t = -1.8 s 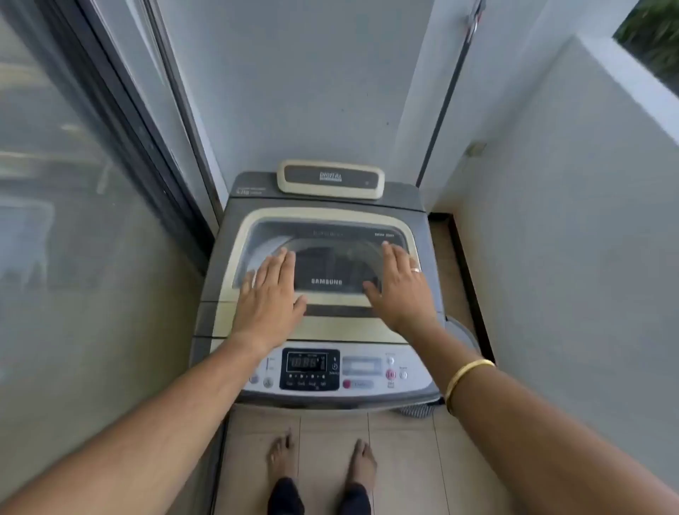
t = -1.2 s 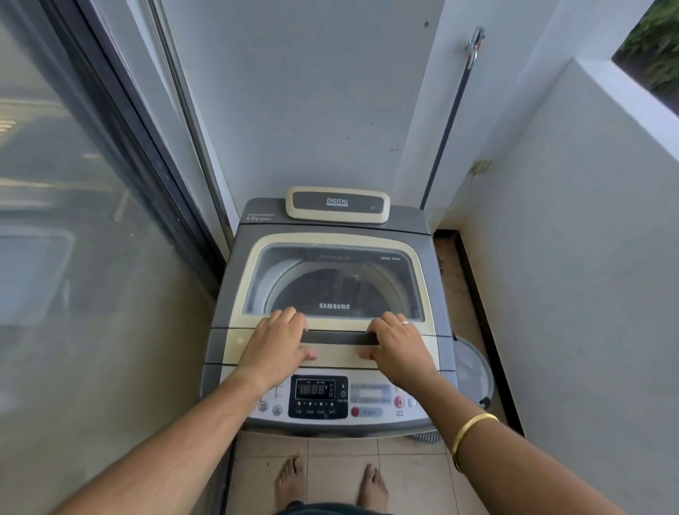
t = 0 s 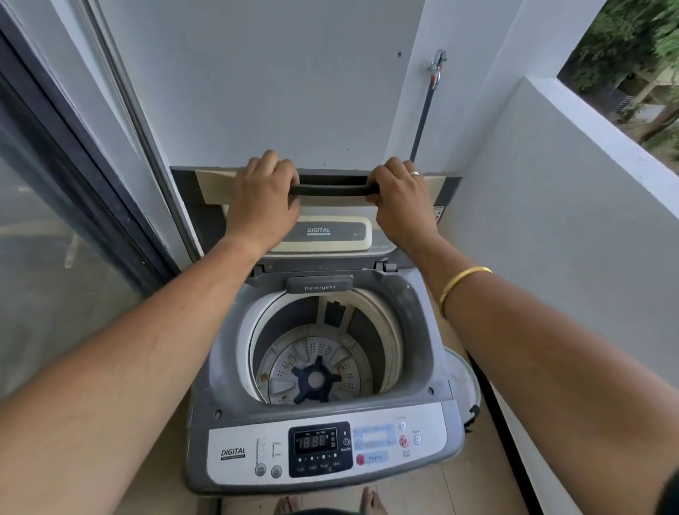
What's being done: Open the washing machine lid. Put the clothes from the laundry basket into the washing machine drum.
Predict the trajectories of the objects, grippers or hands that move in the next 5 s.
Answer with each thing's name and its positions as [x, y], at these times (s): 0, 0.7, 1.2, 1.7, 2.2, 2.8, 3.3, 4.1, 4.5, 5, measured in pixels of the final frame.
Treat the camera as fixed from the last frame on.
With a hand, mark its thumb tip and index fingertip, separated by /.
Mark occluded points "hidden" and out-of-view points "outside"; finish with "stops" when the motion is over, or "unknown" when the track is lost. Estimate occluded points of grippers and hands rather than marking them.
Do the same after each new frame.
beige garment: hidden [418, 395] [418, 395] [418, 395] [417, 386] [497, 310] [493, 226] [373, 311] [364, 299] [337, 318]
left hand: [292, 196]/[289, 182] [447, 280]/[448, 282] [470, 329]/[469, 333] [431, 387]/[434, 386] [421, 386]/[425, 382] [519, 361]/[491, 329] [447, 211]/[476, 188] [381, 352]/[377, 276] [374, 310]/[359, 270] [340, 317]/[338, 299]
right hand: [378, 191]/[375, 183] [491, 261]/[488, 262] [503, 330]/[501, 330] [422, 393]/[425, 384] [414, 398]/[417, 400] [542, 301]/[529, 312] [552, 233]/[556, 161] [383, 308]/[368, 290] [376, 295]/[347, 297] [334, 343]/[341, 294]

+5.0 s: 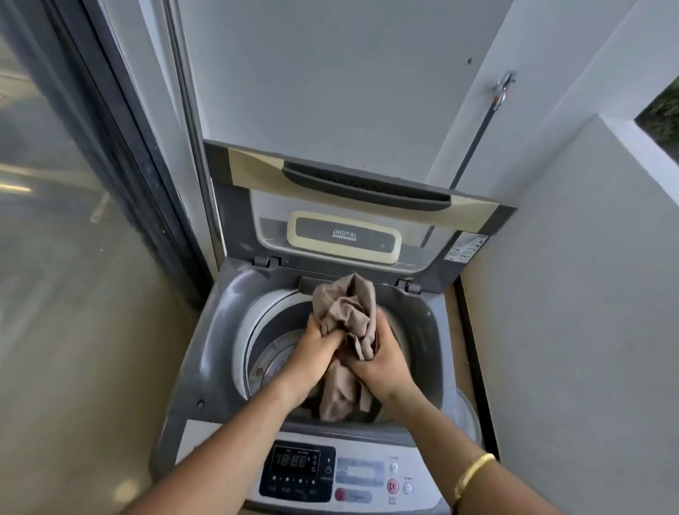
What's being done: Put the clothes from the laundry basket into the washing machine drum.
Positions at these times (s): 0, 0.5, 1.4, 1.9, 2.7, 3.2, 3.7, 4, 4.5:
beige garment: [345, 329] [317, 356] [339, 385] stops
beige garment: [494, 430] [494, 430] [494, 430] [494, 430] [407, 424] [407, 415] [410, 421] [462, 410] [600, 376]
left hand: [349, 330]/[350, 310] [340, 384]/[328, 352] [445, 351]/[453, 340] [498, 363]/[495, 358] [417, 436]/[414, 430] [421, 433]/[418, 426] [424, 435]/[420, 428] [453, 401]/[431, 395] [596, 364]/[534, 349]
right hand: [337, 356]/[354, 305] [314, 360]/[327, 343] [453, 330]/[443, 315] [512, 358]/[504, 350] [412, 430]/[418, 420] [411, 427]/[412, 413] [409, 439]/[412, 439] [455, 420]/[469, 428] [596, 396]/[583, 350]

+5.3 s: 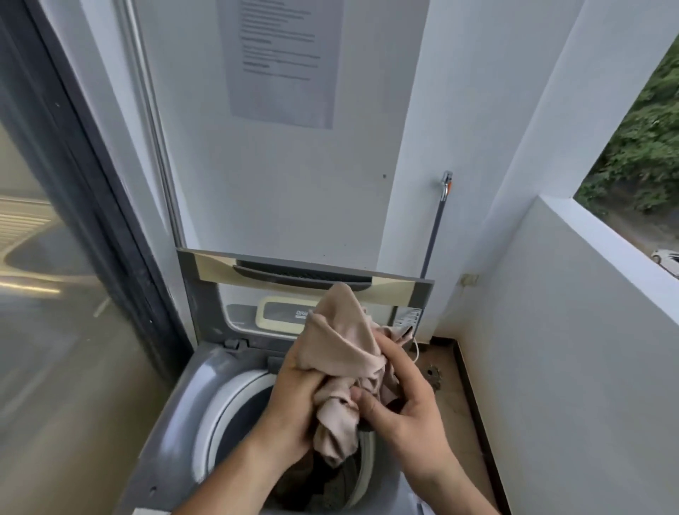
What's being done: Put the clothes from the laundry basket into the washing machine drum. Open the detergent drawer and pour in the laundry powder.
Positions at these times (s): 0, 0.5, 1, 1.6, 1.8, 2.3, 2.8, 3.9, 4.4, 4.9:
beige garment: [342, 361] [311, 376] [292, 421] [283, 446] [278, 441] stops
grey detergent drawer: [295, 365] [295, 365] [295, 365] [295, 365] [295, 365] [295, 365] [294, 364] [298, 377] stops
left hand: [357, 354]/[366, 341] [324, 386]/[328, 362] [285, 445]/[281, 428] [265, 461]/[261, 471] [266, 463]/[261, 471] [273, 459]/[272, 465] [266, 353]/[282, 363] [268, 375]/[275, 385] unknown
right hand: [352, 391]/[362, 340] [322, 396]/[329, 337] [298, 441]/[294, 414] [290, 464]/[289, 440] [282, 470]/[281, 433] [318, 377]/[316, 375] [320, 364]/[319, 369] [319, 390]/[320, 395] [363, 406]/[364, 405] outside

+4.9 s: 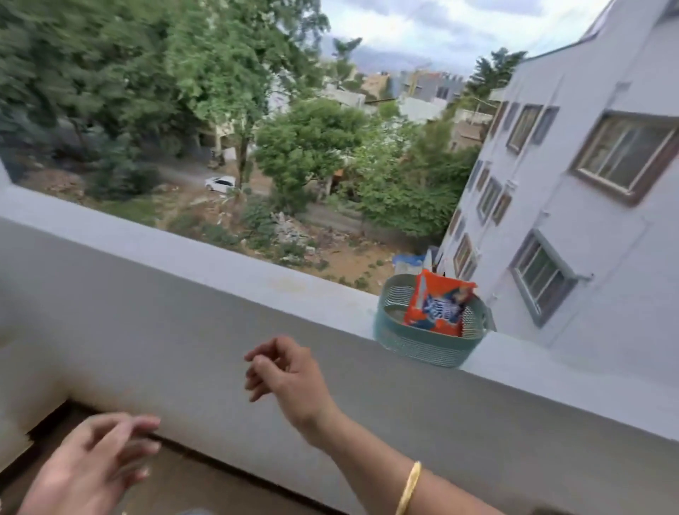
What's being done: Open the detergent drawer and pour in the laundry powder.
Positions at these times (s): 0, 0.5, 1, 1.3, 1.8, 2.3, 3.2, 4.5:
orange Surf Excel detergent packet: [439, 304] [439, 304] [439, 308] [443, 306] [427, 248] [231, 333] outside outside
left hand: [139, 410]/[148, 415] [391, 277]/[396, 282] [420, 287]/[422, 287] [413, 285]/[416, 283] [413, 241]/[395, 232] [231, 344]/[199, 329] outside outside
right hand: [260, 362]/[251, 363] [439, 269]/[436, 265] [441, 283]/[446, 279] [450, 284]/[452, 285] [429, 223]/[434, 222] [226, 293]/[229, 292] outside outside

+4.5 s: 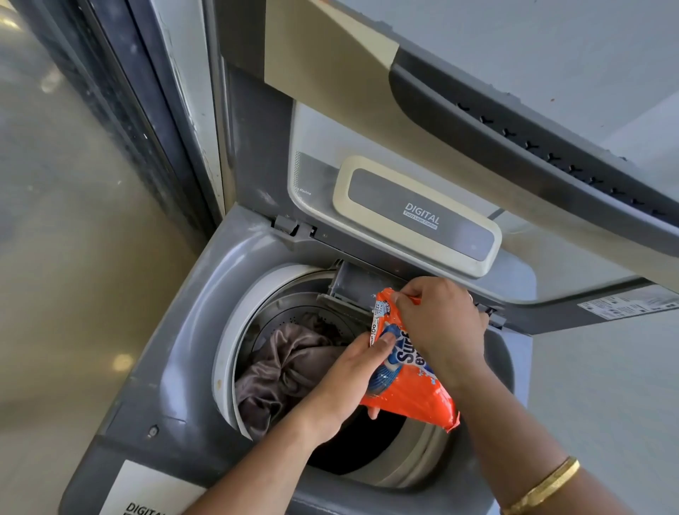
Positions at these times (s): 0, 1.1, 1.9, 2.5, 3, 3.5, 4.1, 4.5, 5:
orange Surf Excel detergent packet: [408, 366] [406, 366] [407, 369] outside hidden hidden hidden hidden hidden
left hand: [392, 335]/[400, 347] [394, 338]/[400, 351] [396, 345]/[391, 339] outside/[622, 441] unknown
right hand: [404, 288]/[402, 299] [391, 293]/[396, 310] [405, 298]/[403, 308] outside unknown

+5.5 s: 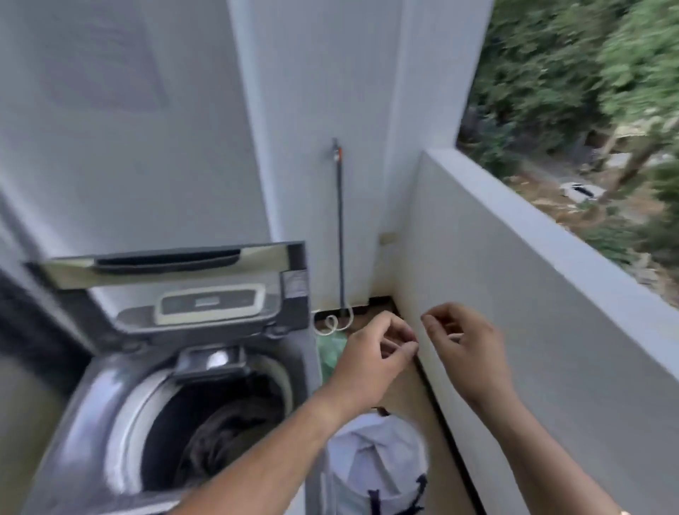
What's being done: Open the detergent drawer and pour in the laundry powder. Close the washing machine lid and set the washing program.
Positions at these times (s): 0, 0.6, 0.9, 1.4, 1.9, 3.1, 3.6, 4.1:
washing machine lid: [191, 292] [191, 292] [191, 292] [191, 292] [191, 292] [187, 288] [174, 322] [178, 406]
grey detergent drawer: [212, 363] [212, 363] [212, 363] [213, 364] [214, 359] [204, 352] [204, 352] hidden
left hand: [412, 346]/[408, 343] [167, 389]/[168, 394] [164, 384]/[175, 387] [168, 374]/[188, 379] [172, 365]/[190, 370] [153, 270]/[148, 265] [122, 310]/[123, 314] [136, 445]/[136, 462]
right hand: [426, 323]/[424, 327] [232, 376]/[238, 374] [238, 379]/[235, 383] [242, 366]/[229, 373] [242, 353]/[230, 362] [177, 267]/[190, 261] [166, 302]/[177, 308] [184, 434]/[191, 445]

